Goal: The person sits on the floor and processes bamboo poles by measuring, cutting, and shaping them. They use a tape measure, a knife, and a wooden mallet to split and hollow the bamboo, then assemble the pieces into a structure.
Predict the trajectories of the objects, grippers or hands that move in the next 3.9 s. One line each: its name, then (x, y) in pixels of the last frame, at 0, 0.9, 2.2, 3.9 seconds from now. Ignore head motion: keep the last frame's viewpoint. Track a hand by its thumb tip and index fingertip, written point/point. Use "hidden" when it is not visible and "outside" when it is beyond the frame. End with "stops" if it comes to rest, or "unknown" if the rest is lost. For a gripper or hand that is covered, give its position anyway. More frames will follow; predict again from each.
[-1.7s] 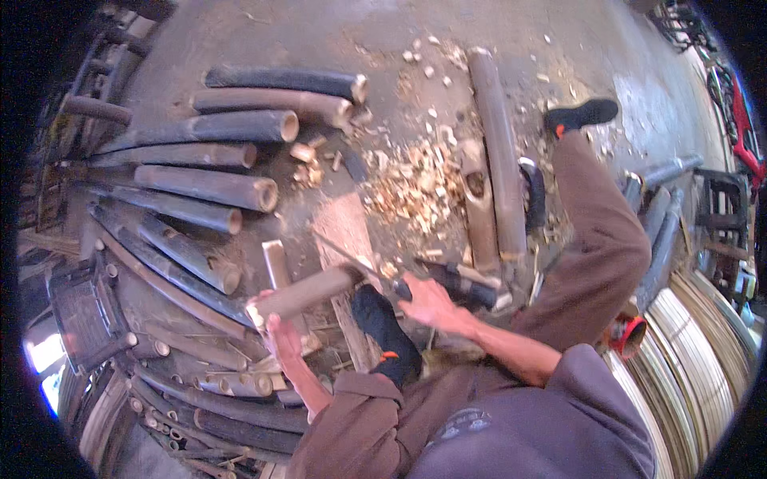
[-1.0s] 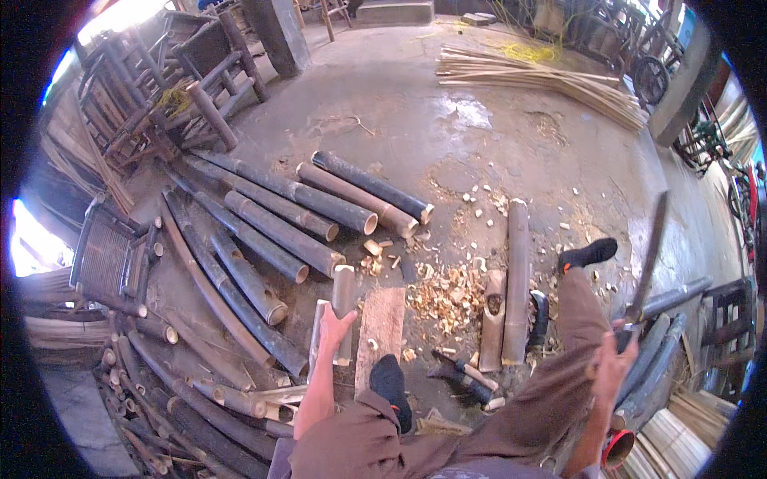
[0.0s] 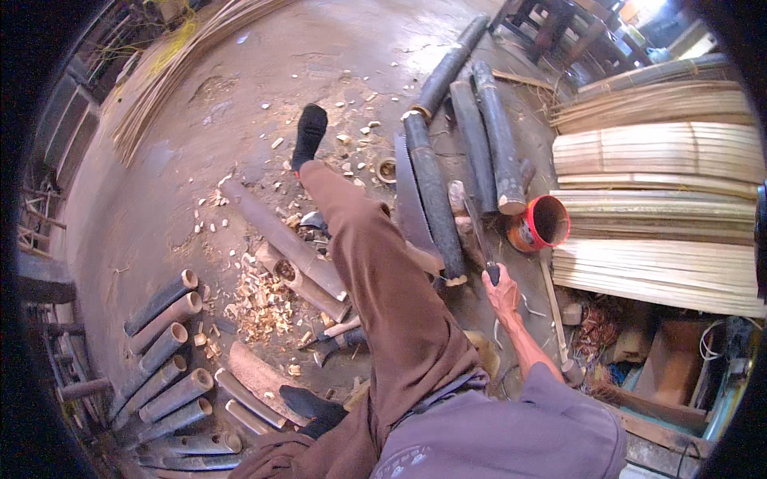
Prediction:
long machete with dark handle: (482, 239) hidden (501, 279) (501, 279)
flat wooden plank: (266, 381) (283, 411) hidden hidden
long brown bamboo pole: (285, 239) (285, 239) (283, 227) (282, 272)
left hand: (301, 398)/(274, 406) (338, 400)/(310, 420) outside (287, 292)/(263, 265)
right hand: (485, 274)/(497, 266) (479, 237)/(482, 223) (322, 265)/(327, 236) (365, 248)/(376, 220)

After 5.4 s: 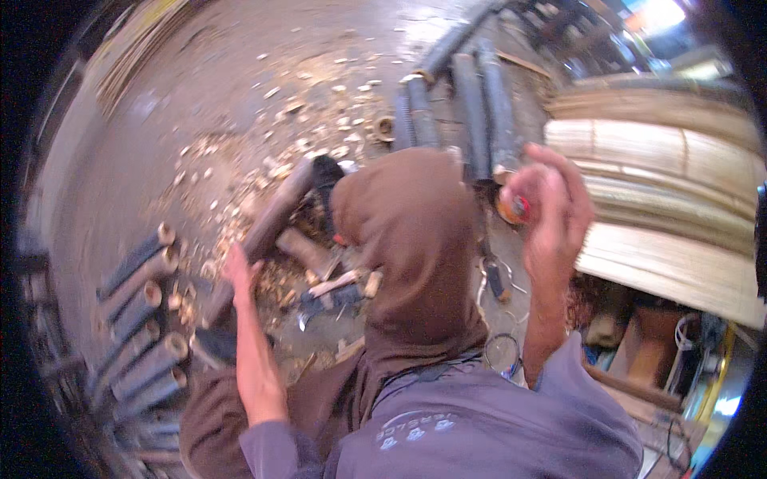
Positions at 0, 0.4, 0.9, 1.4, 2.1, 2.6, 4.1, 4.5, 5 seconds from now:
long brown bamboo pole: (264, 234) (264, 238) (264, 243) (258, 251) (279, 239) stops
red and black tape measure: (518, 206) hidden hidden hidden hidden (259, 207) (319, 139) (318, 138) (325, 134)
left hand: (259, 266)/(236, 243) (252, 277)/(231, 255) (261, 273)/(238, 249) (260, 273)/(236, 250) (294, 203)/(287, 195) (248, 209)/(260, 188) (228, 267)/(237, 264) (232, 265)/(243, 267) (232, 270)/(245, 278)
right hand: (530, 178)/(512, 160) (465, 243)/(464, 242) (436, 213)/(437, 210) (401, 283)/(410, 269) (383, 176)/(390, 155) (257, 217)/(248, 194) (328, 137)/(322, 136) stops

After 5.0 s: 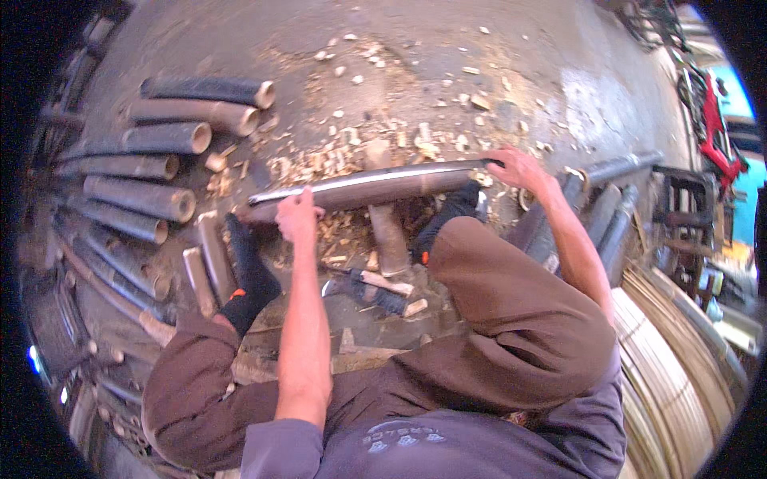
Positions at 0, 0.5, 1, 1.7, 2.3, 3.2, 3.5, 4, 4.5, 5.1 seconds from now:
left hand: (305, 188)/(309, 204) (303, 188)/(305, 206) (303, 188)/(304, 206) (308, 190)/(308, 209) (329, 186)/(316, 180) (331, 186)/(318, 181) (331, 186)/(317, 181) (337, 195)/(322, 182) stops

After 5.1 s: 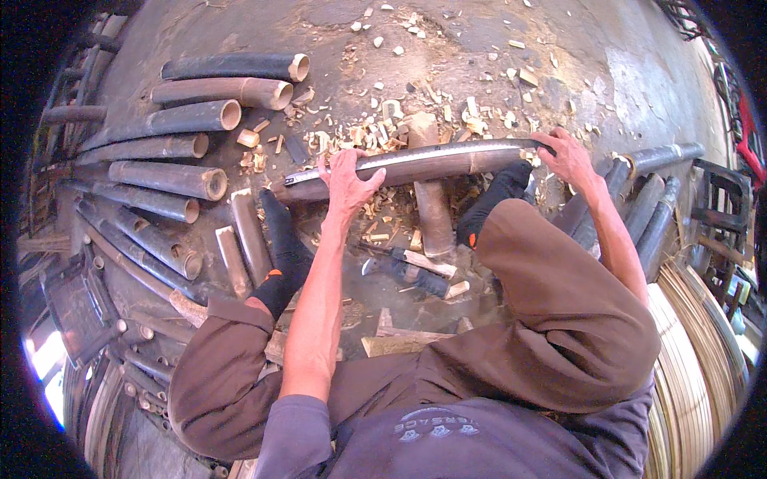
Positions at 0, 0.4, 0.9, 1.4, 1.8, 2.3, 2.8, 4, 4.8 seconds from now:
red and black tape measure: (546, 147) (546, 145) (542, 149) (543, 146) (546, 146) (552, 152) (550, 158) (546, 179) (546, 179)
curved knife with black wrapped handle: (405, 273) (405, 273) (405, 273) (405, 273) (405, 273) hidden hidden (418, 295) (405, 212)
left hand: (383, 174)/(364, 155) (378, 170)/(366, 155) (383, 170)/(369, 157) (389, 169)/(366, 156) (389, 170)/(361, 153) (383, 165)/(346, 135) (380, 167)/(361, 157) (401, 159)/(379, 152) (395, 162)/(374, 154)
right hand: (544, 151)/(533, 136) (545, 150)/(536, 135) (545, 152)/(536, 135) (544, 151)/(536, 136) (543, 150)/(535, 136) (541, 150)/(545, 133) (540, 151)/(552, 145) (420, 296)/(422, 266) (404, 194)/(413, 175)

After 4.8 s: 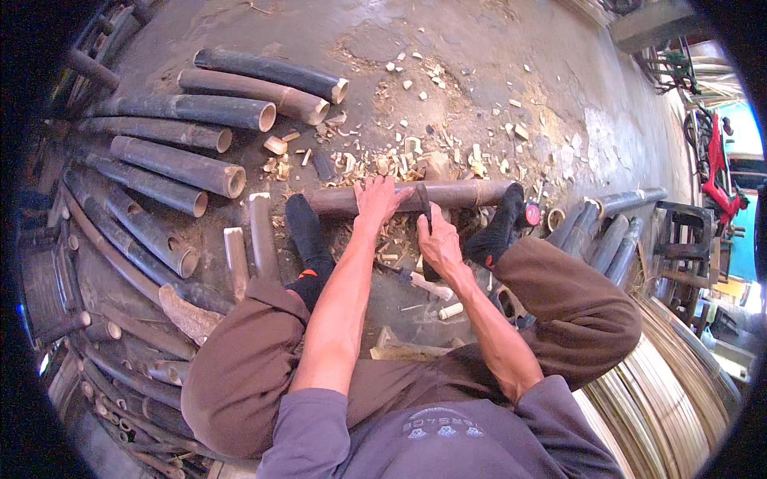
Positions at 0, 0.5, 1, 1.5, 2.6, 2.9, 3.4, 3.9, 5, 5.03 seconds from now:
short pale bamboo tube: (237, 262) (237, 262) (237, 262) (247, 261) (424, 137) (421, 147) (425, 147) (423, 144) (372, 136) (372, 136)
curved knife with black wrapped handle: (427, 230) (437, 268) (427, 270) hidden (439, 277) (438, 279) (437, 276) (432, 236) (386, 299) (385, 299)
left hand: (411, 191)/(389, 183) (394, 187)/(382, 177) (217, 122)/(210, 104) (264, 267)/(244, 262) (443, 161)/(424, 126) (439, 171)/(422, 137) (442, 170)/(425, 133) (440, 168)/(421, 131) (390, 206)/(387, 168) (386, 217)/(387, 178)
right hand: (424, 217)/(430, 203) (427, 261)/(433, 247) (422, 262)/(428, 246) (442, 274)/(443, 255) (434, 274)/(438, 260) (434, 273)/(437, 259) (432, 268)/(438, 252) (427, 231)/(428, 229) (391, 306)/(393, 290) (393, 304)/(394, 289)

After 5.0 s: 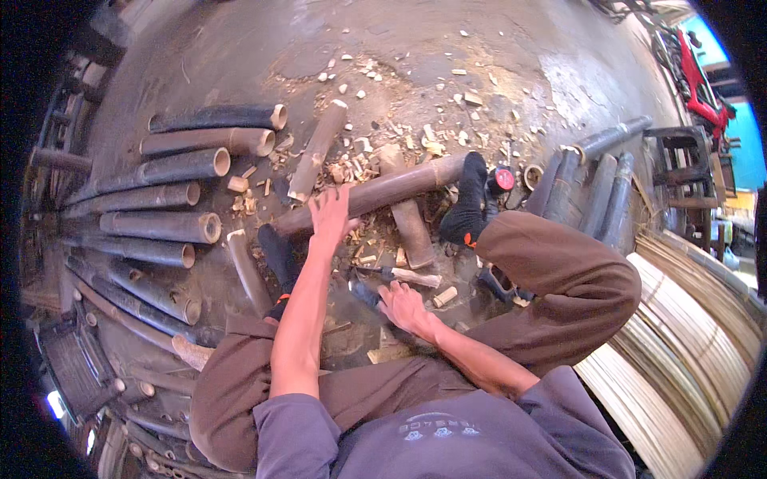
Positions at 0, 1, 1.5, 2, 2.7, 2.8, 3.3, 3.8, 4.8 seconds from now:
long brown bamboo pole: (374, 194) (377, 179) (388, 165) (385, 186) (387, 191) (392, 189) (400, 183) (391, 182) (432, 168)
curved knife with gray wrapped handle: hidden (494, 207) (494, 207) (494, 207) (494, 207) (494, 207) (494, 207) (491, 208) (591, 306)
left hand: (357, 221)/(345, 184) (333, 208)/(333, 173) (326, 208)/(327, 172) (348, 220)/(344, 181) (357, 222)/(352, 183) (360, 219)/(357, 179) (351, 220)/(348, 181) (341, 216)/(338, 178) (379, 182)/(375, 163)
right hand: (385, 304)/(383, 289) (562, 320)/(560, 316) (533, 306)/(538, 301) (520, 255)/(519, 252) (514, 197)/(514, 197) (506, 215)/(506, 214) (479, 270)/(477, 269) (466, 234)/(471, 217) (599, 298)/(592, 304)

